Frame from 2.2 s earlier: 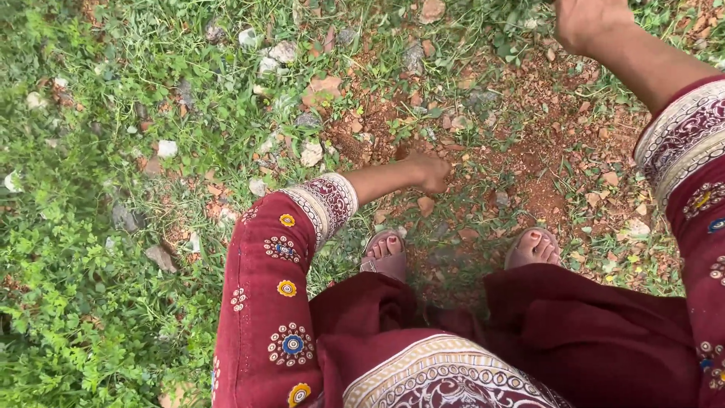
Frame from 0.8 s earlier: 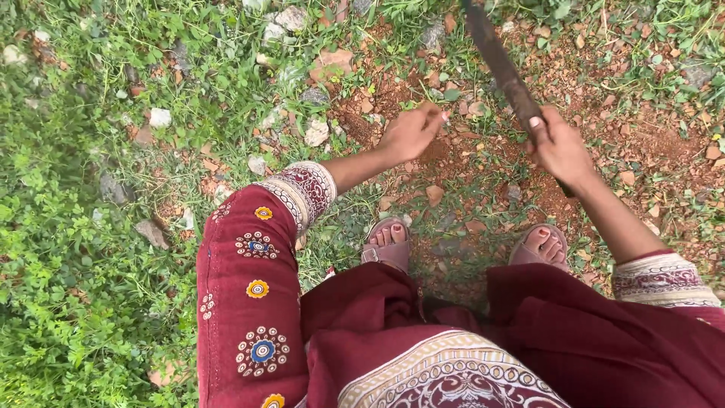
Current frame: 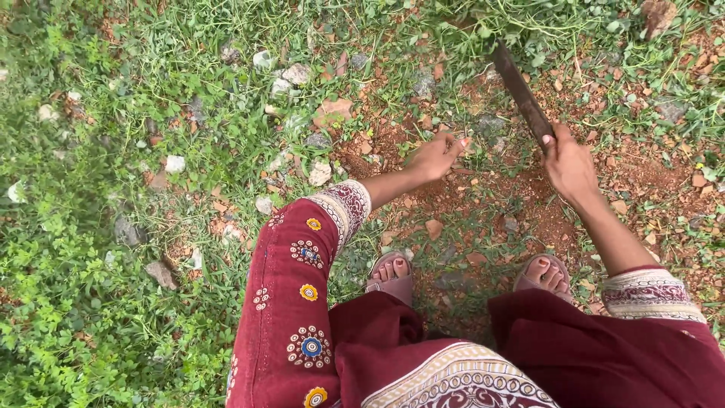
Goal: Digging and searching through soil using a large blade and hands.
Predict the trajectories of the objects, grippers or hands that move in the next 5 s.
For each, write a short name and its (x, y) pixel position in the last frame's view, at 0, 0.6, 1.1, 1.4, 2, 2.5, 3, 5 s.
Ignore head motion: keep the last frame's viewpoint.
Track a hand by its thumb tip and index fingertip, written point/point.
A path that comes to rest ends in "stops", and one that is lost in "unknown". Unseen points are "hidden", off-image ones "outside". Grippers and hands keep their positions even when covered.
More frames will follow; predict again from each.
long rusty metal blade: (532, 111) (604, 127) (669, 175) (638, 168) (638, 160) (686, 225) (600, 173) (717, 174)
left hand: (463, 143)/(449, 143) (471, 144)/(456, 160) (510, 132)/(497, 148) (577, 88)/(571, 101) (549, 184)/(551, 177) (559, 184)/(563, 183) (562, 166)/(565, 163) (508, 145)/(512, 142)
right hand: (549, 138)/(547, 131) (617, 154)/(623, 161) (632, 184)/(642, 186) (597, 173)/(614, 173) (605, 191)/(613, 178) (652, 235)/(679, 227) (566, 211)/(583, 194) (639, 150)/(607, 127)

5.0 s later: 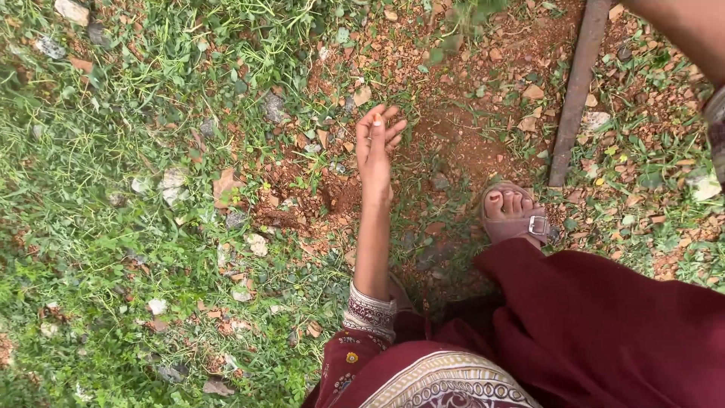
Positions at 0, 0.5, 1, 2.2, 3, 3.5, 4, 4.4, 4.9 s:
long rusty metal blade: (585, 62) (585, 62) (585, 62) (587, 75) (579, 80) (574, 80) (608, 93) (535, 73) (498, 88)
left hand: (377, 123)/(384, 111) (403, 121)/(412, 114) (397, 116)/(408, 107) (543, 180)/(536, 169) (582, 201)/(553, 160) (562, 202)/(539, 167) (562, 179)/(554, 170) (518, 131)/(513, 147) (497, 154)/(493, 163)

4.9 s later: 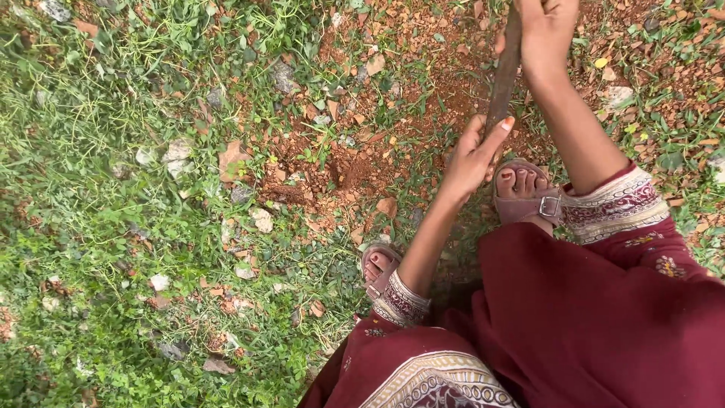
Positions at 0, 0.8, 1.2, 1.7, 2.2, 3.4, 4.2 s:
long rusty metal blade: (510, 51) (441, 34) (532, 49) (409, 50) outside (402, 93) (461, 60)
left hand: (507, 122)/(502, 132) (461, 116)/(464, 131) (505, 134)/(500, 138) (425, 157)/(418, 157) (469, 94)/(455, 93) (496, 191)/(473, 170) (511, 160)/(497, 141)
right hand: outside/(514, 15) (435, 13)/(445, 30) (514, 44)/(527, 65) (404, 76)/(424, 83) (456, 35)/outside (432, 144)/(418, 80) (473, 106)/(473, 36)

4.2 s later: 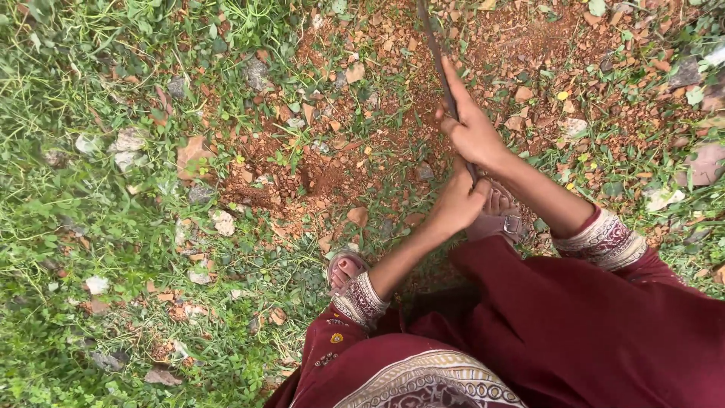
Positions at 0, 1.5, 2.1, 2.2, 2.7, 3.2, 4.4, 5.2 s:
long rusty metal blade: (442, 77) (435, 50) (464, 54) (473, 47) (415, 39) (435, 50) (392, 42) (424, 9)
left hand: (482, 178)/(469, 158) (447, 105)/(446, 103) (472, 91)/(466, 88) (479, 80)/(472, 82) (439, 84)/(443, 96) (454, 125)/(448, 115) (440, 143)/(434, 135) (457, 116)/(455, 119)
right hand: (450, 122)/(455, 56) (424, 39)/(430, 33) (444, 23)/(444, 21) (459, 16)/(458, 15) (403, 34)/(419, 26) (424, 68)/outside (401, 91)/(386, 25) (417, 55)/outside

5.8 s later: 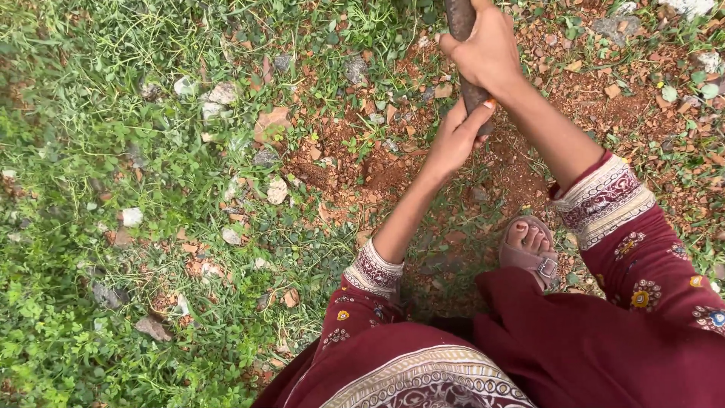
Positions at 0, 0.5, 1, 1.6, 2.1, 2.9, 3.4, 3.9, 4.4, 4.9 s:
long rusty metal blade: (463, 34) (418, 32) (463, 73) (500, 176) (605, 86) (549, 111) (490, 137) (470, 129) (451, 122) (451, 122)
left hand: (488, 106)/(489, 113) (458, 89)/(463, 101) (479, 127)/(482, 133) (381, 118)/(381, 112) (423, 109)/(418, 96) (329, 211)/(321, 197) (311, 158)/(310, 132) (336, 176)/(334, 157) (354, 154)/(359, 135) (363, 156)/(357, 144)
right hand: (448, 40)/outside (406, 45)/(419, 23) (464, 104)/(472, 54) (531, 200)/(496, 184) (611, 116)/(636, 114) (613, 100)/(622, 100) (521, 127)/(512, 114) unknown

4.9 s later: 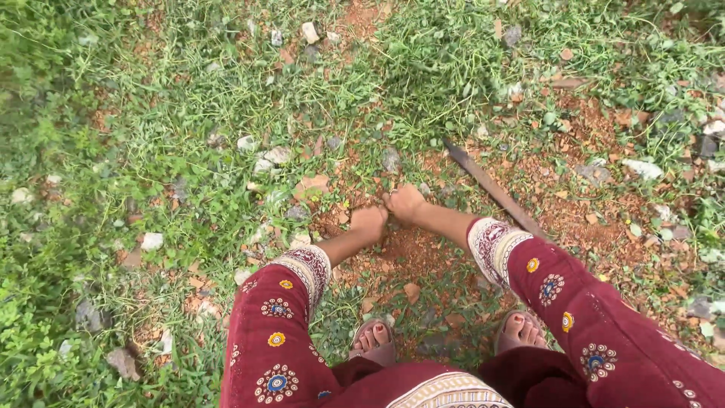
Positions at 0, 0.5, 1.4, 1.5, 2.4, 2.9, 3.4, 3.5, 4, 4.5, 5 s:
left hand: (381, 231)/(378, 219) (376, 218)/(377, 219) (383, 219)/(385, 218) (379, 224)/(383, 218) (380, 229)/(382, 221) (392, 255)/(384, 250) (401, 210)/(397, 198) (402, 166)/(400, 123) (343, 143)/(343, 140) (350, 185)/(346, 149) (373, 179)/(364, 165)
right hand: (396, 219)/(392, 195) (399, 208)/(406, 199) (395, 205)/(396, 206) (394, 205)/(397, 208) (402, 210)/(407, 204) (399, 215)/(412, 215) (438, 187)/(437, 182) (452, 140)/(440, 129) (475, 104)/(474, 99) (400, 167)/(386, 120) (378, 175)/(356, 151)

